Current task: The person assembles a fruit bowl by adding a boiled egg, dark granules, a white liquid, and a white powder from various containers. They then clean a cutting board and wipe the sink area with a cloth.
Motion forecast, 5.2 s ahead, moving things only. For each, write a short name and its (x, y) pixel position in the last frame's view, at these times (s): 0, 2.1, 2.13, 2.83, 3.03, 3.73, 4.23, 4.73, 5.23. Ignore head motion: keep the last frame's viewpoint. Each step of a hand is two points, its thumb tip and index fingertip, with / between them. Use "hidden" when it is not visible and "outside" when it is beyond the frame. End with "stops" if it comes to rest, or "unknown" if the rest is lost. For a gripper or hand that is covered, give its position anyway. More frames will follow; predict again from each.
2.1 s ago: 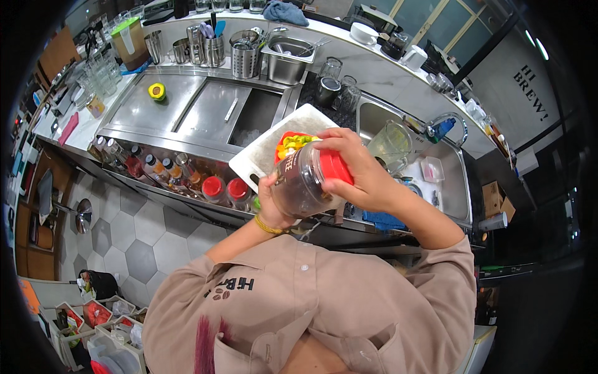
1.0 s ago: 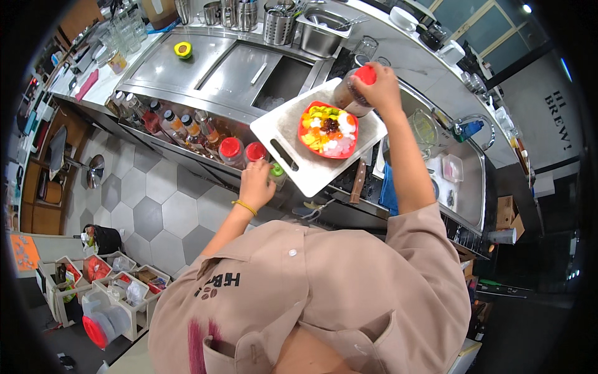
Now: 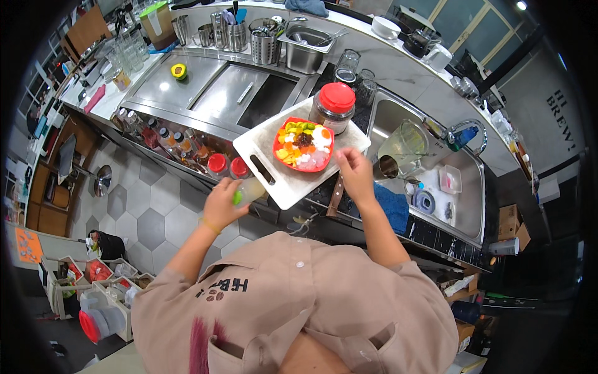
green-capped squeeze bottle of creamy liquid: (249, 192) (322, 78) (323, 78) (310, 88) (326, 95) (346, 100) (307, 93) (316, 83) (337, 110)
left hand: (246, 206)/(242, 182) (209, 194)/(198, 180) (209, 194)/(198, 180) unknown
right hand: (331, 159)/(331, 159) (298, 83)/(320, 62) (300, 82)/(322, 63) (290, 98)/(312, 73) (306, 103)/(324, 80) (326, 107)/(345, 84) (285, 108)/(304, 81) (294, 91)/(314, 70) (315, 117)/(336, 94)

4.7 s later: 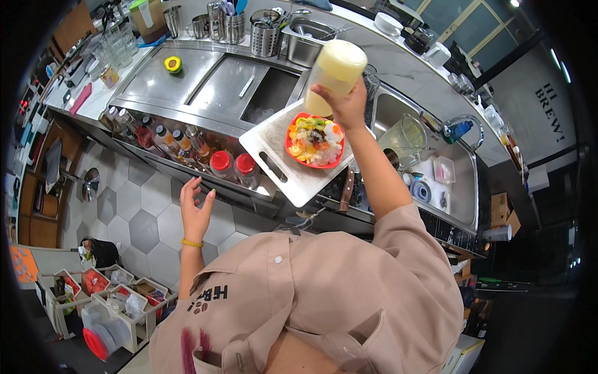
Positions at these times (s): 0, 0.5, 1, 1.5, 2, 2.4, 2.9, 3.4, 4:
green-capped squeeze bottle of creamy liquid: (334, 79) (355, 108) (383, 109) (362, 129) (233, 193) (262, 182) (270, 172) hidden hidden
left hand: (213, 193)/(200, 179) (223, 188)/(212, 173) (231, 190)/(220, 174) (256, 178)/(237, 145) (240, 205)/(214, 183) (273, 195)/(258, 174) (260, 174)/(266, 174) (274, 157)/(262, 143) (265, 124)/(285, 121)
right hand: (312, 87)/(330, 65) (335, 115)/(353, 91) (384, 103)/(390, 95) (384, 131)/(354, 117) (317, 180)/(288, 198) (349, 171)/(331, 172) (340, 113)/(372, 94) (350, 123)/(342, 138) (341, 133)/(324, 134)

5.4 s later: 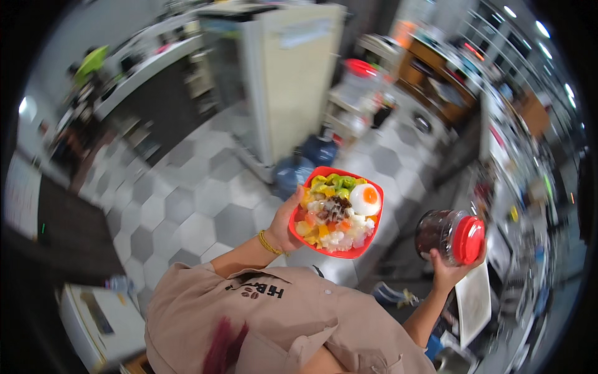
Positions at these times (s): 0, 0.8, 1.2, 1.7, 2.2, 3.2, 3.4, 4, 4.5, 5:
red-lidded jar of dark granules: (450, 237) (178, 74) (184, 58) (152, 74) (142, 70) (280, 46) hidden hidden hidden hidden
red bowl of fruit: (336, 212) (114, 135) (125, 86) (161, 52) (178, 47) (186, 47) (184, 48) (168, 51) (152, 59) (155, 57)
glass refrigerator door: (232, 98) (232, 98) (207, 55) (206, 77) (185, 75) (191, 28) stops
left hand: (299, 183)/(332, 187) (97, 142)/(109, 132) (113, 89)/(123, 84) (154, 46)/(163, 47) (175, 39)/(182, 43) (175, 44)/(186, 45) (174, 46)/(185, 46) (156, 54)/(167, 51) (144, 61)/(151, 61) (147, 62)/(155, 62)
right hand: (430, 250)/(487, 239) (176, 84)/(185, 57) (177, 63)/(192, 44) (137, 80)/(158, 59) (138, 71)/(135, 62) (276, 38)/(286, 31) (300, 48)/(307, 45) (311, 53)/(319, 54) (219, 47)/(223, 53) (167, 43)/(161, 54)

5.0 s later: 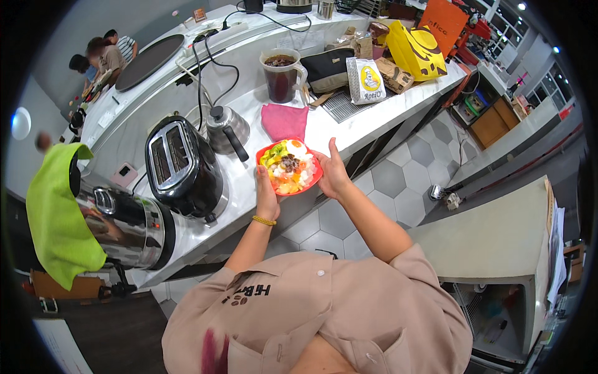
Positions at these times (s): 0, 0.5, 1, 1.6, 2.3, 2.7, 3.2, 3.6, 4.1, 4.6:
red bowl of fruit: (289, 167) (291, 144) stops
teal-lidded plastic container: (501, 299) (501, 297) (501, 296) (483, 306) (421, 250) (352, 191) (312, 125) (303, 119) (299, 120) (306, 111)
left hand: (256, 167)/(273, 160) (277, 162)/(268, 145) (402, 229)/(400, 230) (452, 297)/(460, 286) (412, 260)/(416, 231) (357, 212)/(335, 174) (288, 200)/(260, 174) (271, 204)/(248, 185) stops
right hand: (332, 136)/(298, 149) (329, 132)/(329, 124) (491, 296)/(500, 305) (484, 313)/(481, 302) (411, 252)/(425, 230) (384, 158)/(352, 160) (307, 127)/(317, 110) (296, 129)/(309, 101) (291, 130)/(305, 102) (297, 122)/(314, 92)

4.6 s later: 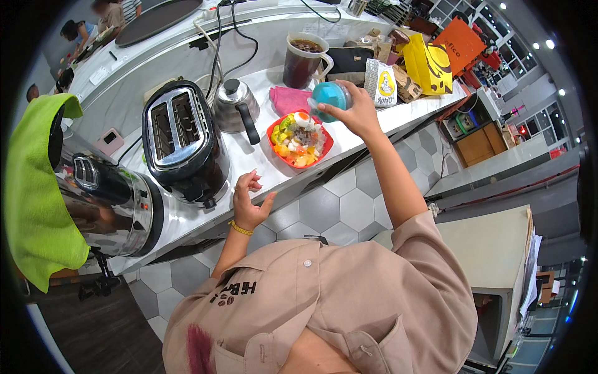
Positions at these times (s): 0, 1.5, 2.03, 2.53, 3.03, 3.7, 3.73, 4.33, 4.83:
teal-lidded plastic container: (332, 101) (338, 109) (375, 156) (447, 294) (463, 309) hidden hidden hidden hidden
left hand: (273, 194)/(255, 171) (268, 189)/(253, 167) (377, 188)/(363, 130) (427, 306)/(448, 278) (442, 320)/(454, 303) (438, 294)/(439, 289) (435, 292)/(436, 287) (421, 290)/(424, 286) (443, 308)/(456, 297)
right hand: (320, 111)/(340, 83) (327, 116)/(346, 91) (403, 146)/(373, 139) (439, 292)/(461, 287) (457, 305)/(470, 309) (482, 255)/(487, 252) (482, 255)/(487, 252) (484, 265)/(488, 264) (470, 310)/(472, 311)

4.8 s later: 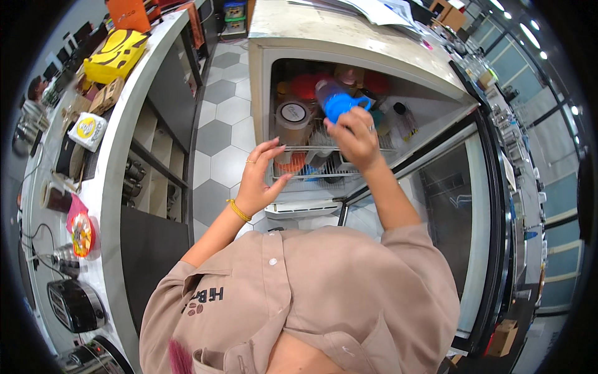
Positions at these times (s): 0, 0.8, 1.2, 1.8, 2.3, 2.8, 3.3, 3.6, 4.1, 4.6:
glass refrigerator door: (444, 210) (444, 210) (447, 258) (390, 144) hidden hidden hidden hidden (399, 186) (399, 186)
blue-capped squeeze bottle: (337, 102) (245, 179) (234, 203) (274, 250) (410, 176) (426, 125) (425, 105) (431, 109) (445, 148) (464, 252)
yellow-labeled tin can: hidden hidden hidden hidden (476, 77) (476, 77) (466, 74) (466, 74) (474, 74) (499, 166)
left hand: (292, 176)/(285, 150) (264, 191)/(255, 175) (249, 221)/(245, 200) (308, 247)/(302, 232) (415, 184)/(412, 172) (432, 133)/(424, 121) (428, 107)/(422, 101) (433, 110)/(426, 105) (445, 146)/(441, 142) (464, 243)/(462, 251)
right hand: (332, 129)/(333, 128) (435, 301)/(454, 284) (474, 318)/(487, 323) (349, 233)/(347, 220) (450, 162)/(451, 151) (482, 98)/(483, 98) (460, 70)/(469, 77) (461, 71)/(469, 75) (472, 77)/(475, 70) (502, 173)/(498, 153)

